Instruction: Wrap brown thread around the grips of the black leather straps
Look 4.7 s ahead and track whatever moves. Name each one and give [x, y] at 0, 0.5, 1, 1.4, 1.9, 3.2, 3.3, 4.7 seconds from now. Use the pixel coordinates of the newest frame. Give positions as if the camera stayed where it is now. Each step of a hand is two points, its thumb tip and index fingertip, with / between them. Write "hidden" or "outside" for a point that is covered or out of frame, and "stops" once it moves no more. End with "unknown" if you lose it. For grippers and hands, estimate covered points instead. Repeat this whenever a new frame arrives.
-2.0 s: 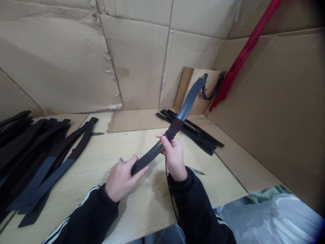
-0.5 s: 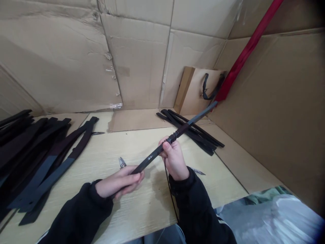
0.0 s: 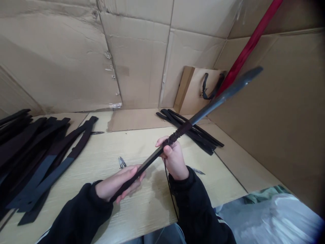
black leather strap: [179, 133] [169, 132] [175, 133] [176, 136] [166, 133] [173, 130] [171, 130] [157, 125]
brown thread: [173, 138] [168, 136] [171, 138] [171, 140] [163, 138] [167, 137] [165, 137] [152, 134]
left hand: [141, 164]/[143, 181] [144, 162]/[144, 181] [150, 171]/[144, 177] [148, 197]/[148, 182] [149, 173]/[147, 183] [140, 163]/[146, 177] [140, 164]/[147, 176] [140, 161]/[142, 154]
right hand: [161, 145]/[156, 147] [162, 142]/[154, 138] [157, 141]/[159, 143] [163, 154]/[156, 148] [158, 146]/[150, 140] [160, 147]/[149, 141] [156, 149]/[149, 140] [151, 142]/[149, 147]

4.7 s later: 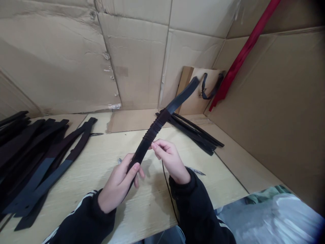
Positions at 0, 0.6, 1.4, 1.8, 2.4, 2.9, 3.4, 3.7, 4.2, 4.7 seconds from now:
black leather strap: [156, 126] [150, 131] [146, 129] [149, 131] [167, 130] [180, 135] [174, 130] [173, 128] [176, 132] [170, 130]
brown thread: [152, 135] [147, 137] [143, 136] [145, 137] [163, 135] [173, 140] [167, 137] [166, 135] [168, 139] [166, 137]
left hand: [140, 162]/[142, 156] [135, 159]/[134, 154] [130, 152]/[138, 166] [127, 156]/[138, 177] [138, 160]/[134, 171] [141, 163]/[136, 172] [143, 164]/[140, 170] [140, 163]/[136, 163] [146, 175]/[141, 174] [142, 163]/[134, 177]
right hand: [150, 143]/[149, 148] [145, 146]/[155, 158] [143, 146]/[141, 155] [142, 151]/[132, 148] [154, 141]/[149, 136] [155, 142]/[158, 147] [159, 147]/[151, 137] [159, 150]/[150, 135] [154, 154]/[150, 145] [154, 149]/[149, 140]

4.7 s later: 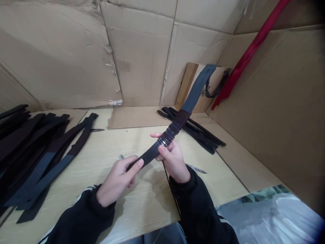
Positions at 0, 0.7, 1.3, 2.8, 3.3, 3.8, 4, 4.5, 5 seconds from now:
black leather strap: [174, 127] [185, 135] [182, 131] [174, 126] [164, 127] [175, 127] [173, 128] [175, 126] [186, 131]
brown thread: [170, 134] [177, 139] [175, 138] [167, 132] [157, 132] [166, 134] [168, 136] [168, 132] [177, 136]
left hand: [144, 160]/[136, 174] [141, 160]/[134, 171] [144, 163]/[135, 172] [142, 160]/[138, 161] [136, 154]/[127, 149] [139, 159]/[140, 163] [140, 160]/[146, 171] [142, 163]/[144, 158] [141, 164]/[141, 155]
right hand: [158, 146]/[152, 137] [157, 141]/[160, 149] [153, 146]/[158, 150] [155, 144]/[158, 134] [153, 142]/[156, 148] [150, 150]/[143, 141] [152, 147]/[147, 151] [157, 142]/[152, 139] [156, 143]/[153, 135]

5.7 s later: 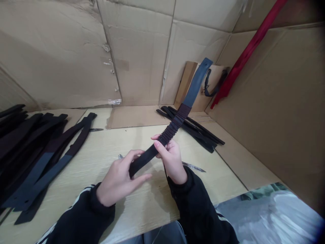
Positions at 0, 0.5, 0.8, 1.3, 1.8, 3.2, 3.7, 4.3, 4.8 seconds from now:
black leather strap: [174, 126] [175, 126] [173, 126] [178, 127] [184, 134] [174, 128] [176, 129] stops
brown thread: [169, 133] [168, 134] [167, 133] [171, 135] [174, 138] [169, 134] [172, 134] stops
left hand: [148, 171]/[143, 154] [145, 164]/[153, 163] [142, 161]/[147, 172] [140, 157]/[140, 175] [139, 160]/[137, 151] [139, 161]/[130, 173] [138, 162]/[131, 174] [136, 164]/[127, 176] [133, 166]/[126, 177]
right hand: [154, 140]/[152, 139] [155, 145]/[150, 138] [155, 142]/[149, 140] [155, 151]/[146, 141] [149, 149]/[149, 143] [155, 143]/[160, 148] [159, 140]/[163, 144] [163, 139]/[166, 143] [163, 139]/[165, 143]

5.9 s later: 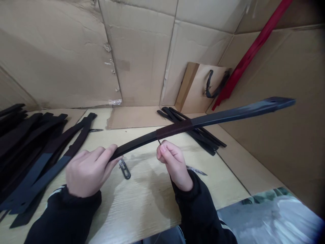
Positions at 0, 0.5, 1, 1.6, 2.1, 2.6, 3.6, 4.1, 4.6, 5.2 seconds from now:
black leather strap: [173, 129] [178, 134] [186, 150] [179, 140] [174, 113] [210, 118] [191, 101] [168, 109] [157, 108] [160, 111]
brown thread: [167, 133] [173, 136] [181, 151] [173, 142] [176, 159] [197, 162] [173, 192] [190, 190] [218, 185] [169, 152]
right hand: [160, 145]/[160, 159] [159, 148]/[153, 157] [164, 153]/[165, 161] [160, 148]/[161, 158] [200, 203]/[205, 217] [236, 208]/[233, 209] [274, 217]/[266, 207] unknown

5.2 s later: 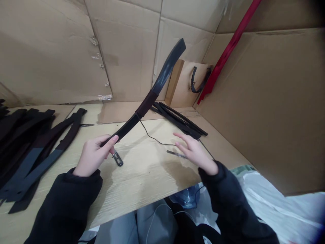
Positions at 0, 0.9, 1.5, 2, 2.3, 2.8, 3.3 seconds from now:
black leather strap: [147, 104] [165, 135] [153, 143] [157, 149] [159, 149] [152, 149] [155, 151]
brown thread: [156, 140] [163, 152] [154, 164] [155, 160] [157, 156] [151, 157] [154, 159]
left hand: [118, 138]/[114, 149] [120, 175]/[108, 198] [124, 209]/[127, 242] [132, 213]/outside [127, 210]/[130, 227] [134, 204]/[138, 222] [134, 208]/[135, 228]
right hand: [176, 143]/[174, 135] [165, 156]/[162, 168] [158, 168]/[152, 179] [150, 179]/[139, 184] [147, 175]/[138, 167] [145, 172]/[145, 176] [143, 178]/[140, 176]

